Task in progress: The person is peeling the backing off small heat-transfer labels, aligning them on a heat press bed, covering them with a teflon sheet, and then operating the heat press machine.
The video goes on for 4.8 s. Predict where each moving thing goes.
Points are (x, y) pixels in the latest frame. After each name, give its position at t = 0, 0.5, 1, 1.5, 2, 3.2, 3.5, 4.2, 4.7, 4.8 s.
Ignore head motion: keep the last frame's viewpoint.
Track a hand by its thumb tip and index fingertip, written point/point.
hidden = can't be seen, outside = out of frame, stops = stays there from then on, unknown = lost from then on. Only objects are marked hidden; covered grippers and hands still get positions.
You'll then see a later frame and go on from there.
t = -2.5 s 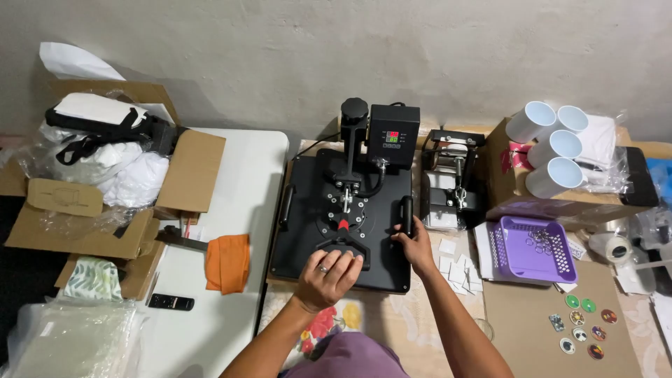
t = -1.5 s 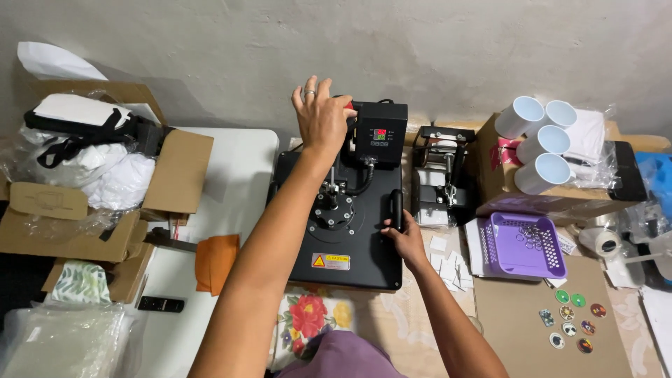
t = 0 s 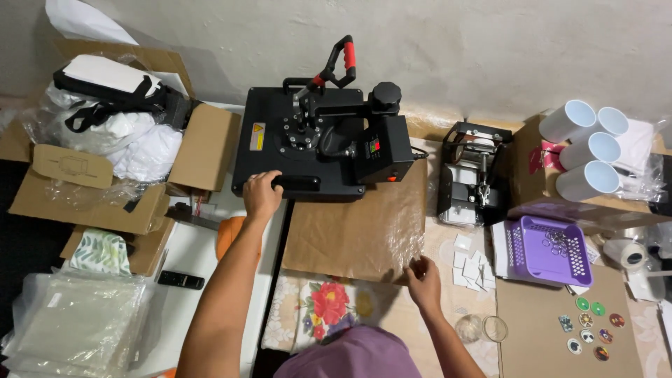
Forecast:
brown teflon sheet: (357, 229) (357, 225) (358, 225) (377, 225) (348, 340) (350, 314) stops
small white transfer paper square: hidden hidden hidden hidden (381, 236) (381, 236) (381, 236) (379, 244) (424, 293) (446, 305)
left hand: (276, 186)/(280, 174) (273, 190)/(267, 187) (291, 263)/(287, 263) (281, 226)/(282, 229) outside (340, 362)/(338, 360) (346, 286)/(341, 280) (374, 294)/(367, 286) (421, 306)/(408, 267) (442, 318)/(428, 274)
right hand: (401, 267)/(419, 257) (418, 269)/(429, 270) (416, 277)/(424, 280) (465, 246)/(468, 248) outside (366, 368)/(366, 362) (378, 290)/(384, 278) (375, 260)/(383, 237) (423, 311)/(427, 281) (445, 322)/(452, 292)

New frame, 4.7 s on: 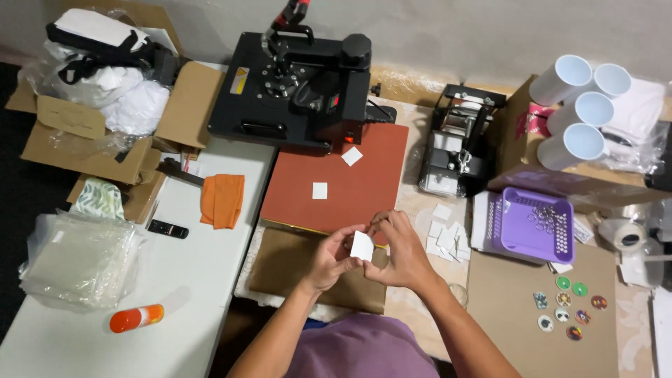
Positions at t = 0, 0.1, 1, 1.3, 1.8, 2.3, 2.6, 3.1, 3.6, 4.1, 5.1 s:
small white transfer paper square: (362, 247) (373, 256) (476, 325) (575, 343) outside outside outside outside outside (646, 314) (545, 323)
left hand: (365, 261)/(361, 225) (376, 272)/(375, 231) (467, 324)/(477, 282) (557, 341)/(557, 298) (657, 373)/(644, 322) outside outside outside/(670, 313) outside (666, 335)/(654, 293) (545, 336)/(525, 306)
right hand: (362, 264)/(370, 237) (372, 273)/(382, 245) (486, 318)/(483, 335) (569, 333)/(600, 363) (662, 360)/outside outside outside outside outside (610, 326)/(602, 290) (577, 339)/(612, 327)

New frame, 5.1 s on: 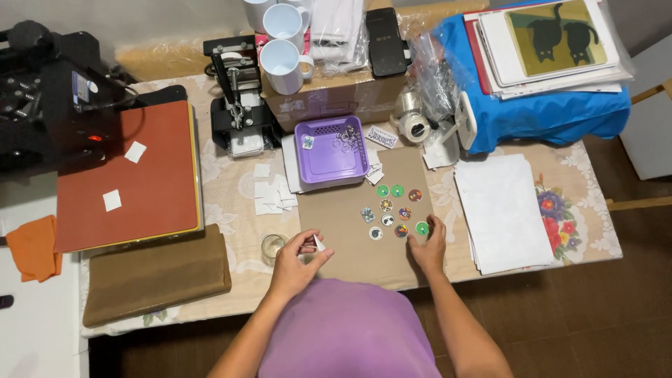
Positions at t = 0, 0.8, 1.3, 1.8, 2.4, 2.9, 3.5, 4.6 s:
small white transfer paper square: (318, 244) (371, 216) hidden hidden hidden hidden hidden hidden
small white transfer paper square: (112, 201) (112, 201) (112, 201) (112, 201) (112, 201) (119, 206) (128, 238) (299, 279)
left hand: (331, 254)/(317, 233) (349, 252)/(342, 217) (322, 272)/(318, 251) (249, 243)/(250, 236) (120, 216)/(104, 188) (129, 218)/(117, 198) (124, 252)/(100, 232) (285, 296)/(283, 256)
right hand: (410, 238)/(431, 215) (378, 213)/(381, 206) (390, 170)/(395, 165) (330, 244)/(331, 233) (226, 264)/(225, 257) (217, 269)/(220, 263) (168, 256)/(177, 237) (320, 282)/(337, 278)

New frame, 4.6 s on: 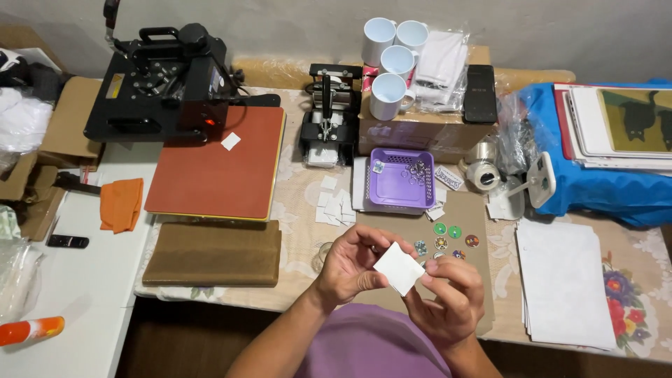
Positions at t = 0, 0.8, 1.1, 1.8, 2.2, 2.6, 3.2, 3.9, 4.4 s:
small white transfer paper square: (399, 269) (406, 264) (410, 264) (411, 267) (411, 261) (418, 252) (422, 257) (382, 262) (370, 269)
blue patterned printed charm: hidden hidden hidden hidden hidden hidden hidden (432, 269) (407, 249)
left hand: (384, 281)/(385, 246) (403, 271)/(403, 243) (407, 269)/(407, 243) (409, 271)/(410, 246) (401, 258)/(399, 236) (410, 252)/(402, 229) (430, 269)/(428, 242) (381, 266)/(373, 248) (371, 274)/(365, 261)
right hand: (405, 281)/(428, 280) (401, 276)/(417, 279) (411, 274)/(419, 278) (417, 285)/(415, 278) (429, 279)/(431, 280) (435, 277)/(446, 268) (433, 250)/(416, 242) (424, 274)/(435, 256) (415, 248)/(416, 240)

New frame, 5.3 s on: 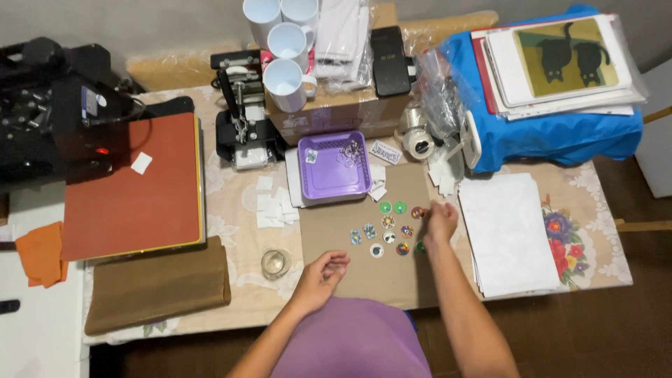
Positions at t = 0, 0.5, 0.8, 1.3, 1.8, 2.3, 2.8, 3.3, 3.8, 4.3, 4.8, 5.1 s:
small white transfer paper square: (141, 164) (141, 164) (141, 164) (136, 164) (150, 175) (109, 238) (163, 242) (274, 250) (283, 255) (297, 260) (297, 272) (295, 281)
left hand: (343, 270)/(346, 256) (289, 259)/(290, 255) (211, 259)/(210, 257) (139, 300)/(142, 298) (125, 291)/(128, 290) (101, 226)/(133, 229) (168, 237)/(188, 215) (267, 251)/(283, 222) (283, 250)/(293, 222) (297, 264)/(302, 233) (290, 270)/(301, 242) (287, 278)/(301, 246)
right hand: (433, 202)/(448, 203) (306, 287)/(306, 283) (234, 259)/(234, 255) (154, 170)/(140, 158) (154, 187)/(147, 162) (118, 247)/(92, 228) (160, 270)/(160, 252) (282, 259)/(288, 263) (293, 273)/(294, 273) (306, 270)/(311, 278) (312, 281)/(316, 288) (314, 294)/(315, 295)

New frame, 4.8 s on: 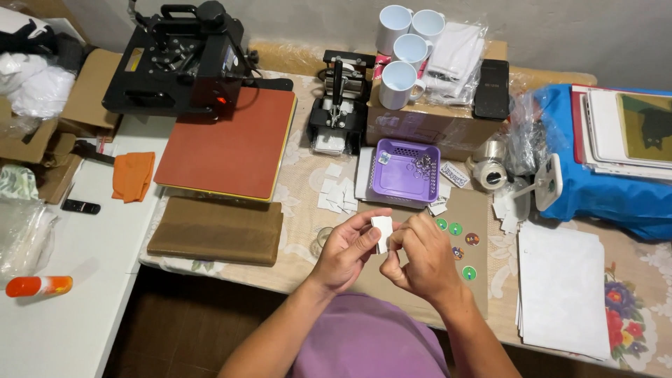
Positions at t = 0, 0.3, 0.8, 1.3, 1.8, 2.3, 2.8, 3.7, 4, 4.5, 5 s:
small white transfer paper square: (382, 233) (384, 238) (389, 237) (395, 239) (401, 233) (418, 227) (429, 229) (400, 234) (397, 241) (390, 247) (468, 232)
dark brown printed charm: hidden hidden hidden hidden (408, 253) hidden hidden (450, 248) (414, 262) (407, 265) (415, 261)
left hand: (376, 230)/(388, 211) (378, 232)/(391, 212) (380, 238)/(389, 217) (384, 234)/(398, 217) (389, 231)/(402, 213) (417, 243)/(418, 212) (427, 241)/(428, 221) (391, 244)/(384, 228) (390, 250)/(384, 233) (384, 254)/(378, 238) (409, 258)/(401, 244)
right hand: (394, 245)/(396, 251) (400, 252)/(400, 254) (401, 247)/(401, 254) (408, 255)/(408, 258) (416, 257)/(417, 263) (428, 250)/(417, 220) (410, 264)/(412, 233) (445, 261)/(451, 241) (412, 273)/(412, 252) (395, 276)/(408, 253) (456, 236)/(458, 235)

